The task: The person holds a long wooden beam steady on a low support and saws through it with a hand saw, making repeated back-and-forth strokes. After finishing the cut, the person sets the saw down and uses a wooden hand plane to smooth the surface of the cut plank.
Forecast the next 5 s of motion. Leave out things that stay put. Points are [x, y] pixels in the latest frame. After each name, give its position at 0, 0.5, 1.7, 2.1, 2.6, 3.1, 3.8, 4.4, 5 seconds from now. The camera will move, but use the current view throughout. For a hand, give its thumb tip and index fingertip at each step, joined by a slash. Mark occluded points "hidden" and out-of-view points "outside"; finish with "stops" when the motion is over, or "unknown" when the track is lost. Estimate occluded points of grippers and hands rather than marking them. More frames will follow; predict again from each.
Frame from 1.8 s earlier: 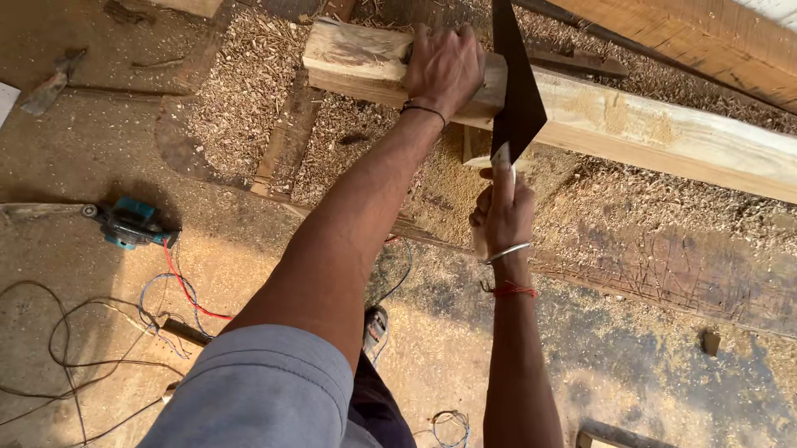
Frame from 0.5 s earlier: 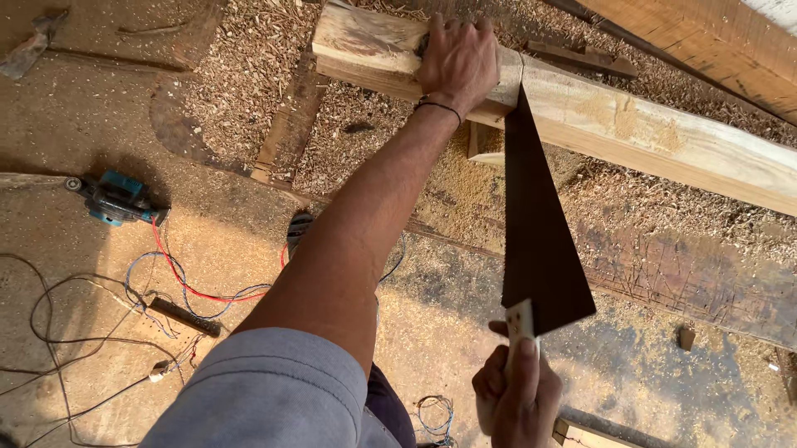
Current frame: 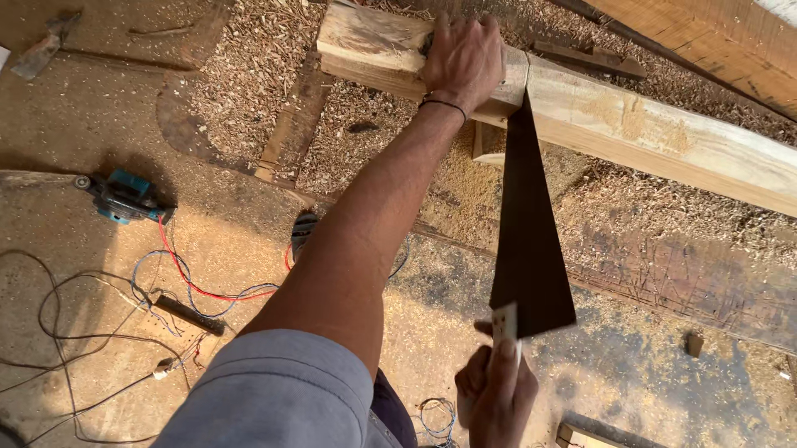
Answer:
hand saw with dark blade and white handle: [530, 246] [513, 202] [480, 242] [525, 243] [530, 224] [525, 166] [509, 251] [481, 250] [473, 240]
right hand: [513, 337]/[477, 322] [470, 283]/[487, 255] [452, 303]/[433, 289] [510, 344]/[485, 324] [518, 308]/[480, 298] [508, 236]/[474, 238] [491, 327]/[459, 312] [459, 317]/[439, 301] [450, 301]/[427, 292]

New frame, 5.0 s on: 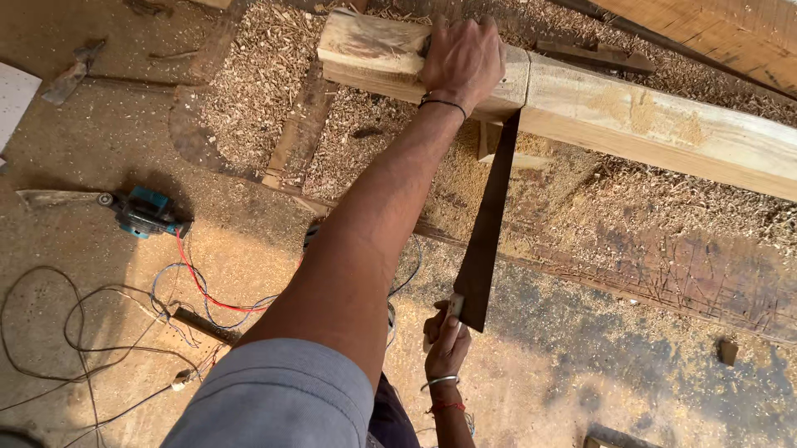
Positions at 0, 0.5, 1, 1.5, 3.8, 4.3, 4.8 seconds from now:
hand saw with dark blade and white handle: [483, 244] [538, 235] [543, 242] [533, 177] [510, 162] [474, 238] [473, 244]
right hand: [461, 306]/[438, 298] [520, 328]/[487, 316] [534, 330]/[496, 320] [516, 263]/[495, 258] [497, 232]/[475, 217] [455, 306]/[438, 308] [442, 309]/[437, 313]

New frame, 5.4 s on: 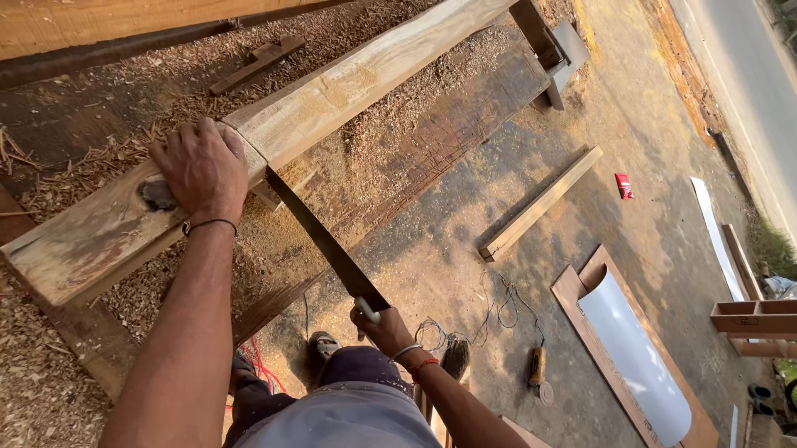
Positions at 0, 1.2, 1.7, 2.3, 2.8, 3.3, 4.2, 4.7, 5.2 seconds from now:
hand saw with dark blade and white handle: [334, 253] [269, 144] [340, 198] [344, 208] [356, 237] [349, 244] [359, 226] [318, 185] [281, 148]
left hand: [228, 128]/[210, 132] [190, 106]/[161, 109] [202, 105]/[170, 114] [211, 101]/[166, 91] [211, 97]/[162, 84] [214, 105]/[167, 90] [212, 100]/[167, 92] stops
right hand: [354, 312]/[357, 313] [309, 187]/[306, 213] [385, 242]/[392, 272] [382, 253]/[367, 270] [393, 286]/[374, 296] [381, 288]/[363, 297] [414, 282]/[392, 292] [364, 234]/[347, 249] [327, 198]/[315, 222]

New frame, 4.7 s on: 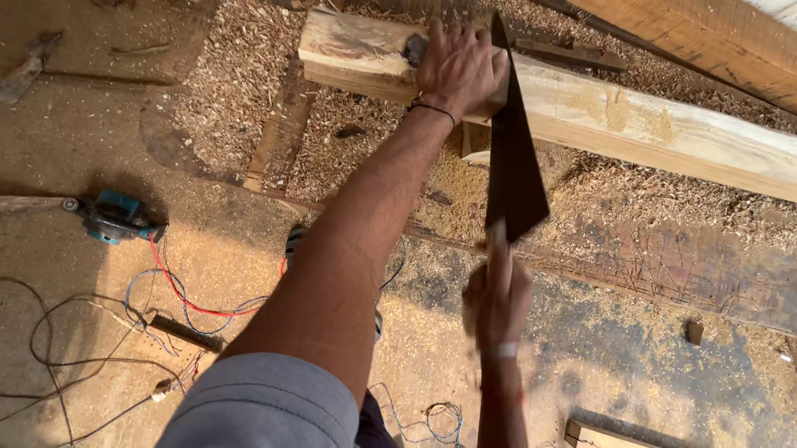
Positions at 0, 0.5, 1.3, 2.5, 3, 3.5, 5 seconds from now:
hand saw with dark blade and white handle: [514, 168] [519, 111] [525, 260] [501, 249] [482, 264] [477, 236] [530, 246]
left hand: [503, 53]/[481, 27] [504, 49]/[483, 23] [504, 51]/[476, 41] [502, 43]/[480, 15] [500, 52]/[479, 28] [506, 40]/outside [503, 52]/[481, 32]
right hand: [506, 244]/[477, 244] [510, 184]/[477, 198] [519, 342]/[484, 337] [491, 325]/[464, 323] [463, 338]/[444, 332] [454, 297]/[440, 291] [526, 342]/[492, 338]

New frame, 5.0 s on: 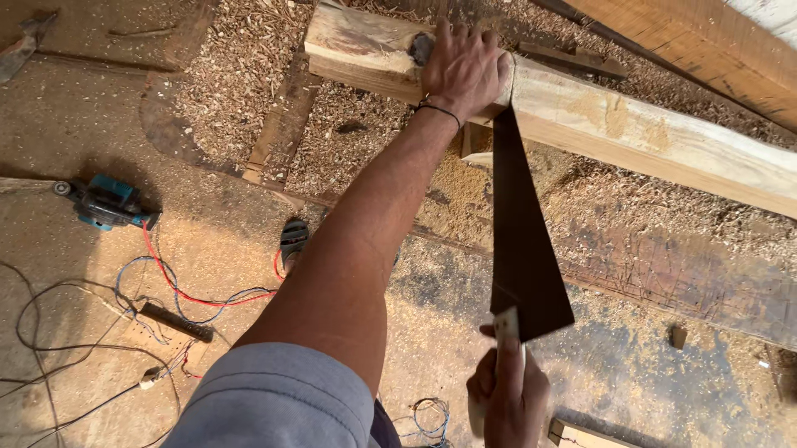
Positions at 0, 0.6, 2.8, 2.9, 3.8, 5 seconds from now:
hand saw with dark blade and white handle: [524, 249] [520, 259] [490, 193] [477, 255] [514, 261] [518, 242]
right hand: [517, 342]/[484, 338] [507, 343]/[475, 338] [471, 261]/[458, 245] [456, 327]/[436, 319] [500, 361]/[469, 347] [507, 319]/[482, 305]

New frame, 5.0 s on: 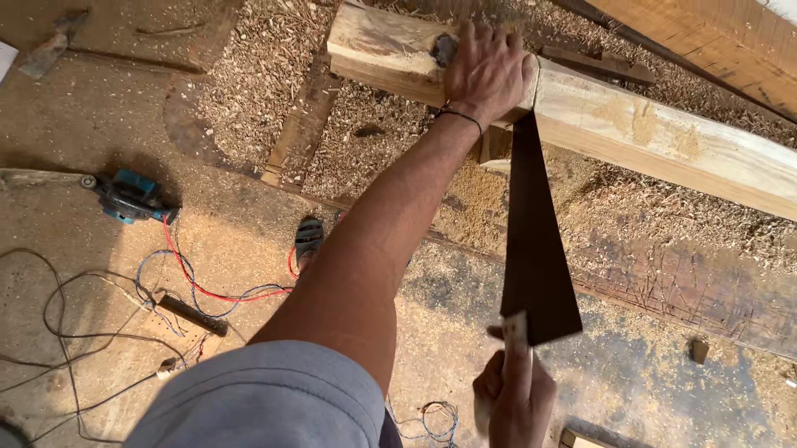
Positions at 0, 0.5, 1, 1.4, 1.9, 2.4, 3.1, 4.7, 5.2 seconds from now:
hand saw with dark blade and white handle: [536, 251] [515, 262] [505, 237] [538, 120] [538, 132] [500, 257] [538, 229] [537, 121] [542, 112]
right hand: [522, 330]/[496, 313] [495, 338]/[467, 329] [485, 299]/[464, 286] [514, 192]/[485, 196] [518, 205]/[495, 209] [482, 331]/[457, 327] [520, 318]/[498, 303] [509, 201]/[493, 203] [521, 194]/[491, 202]

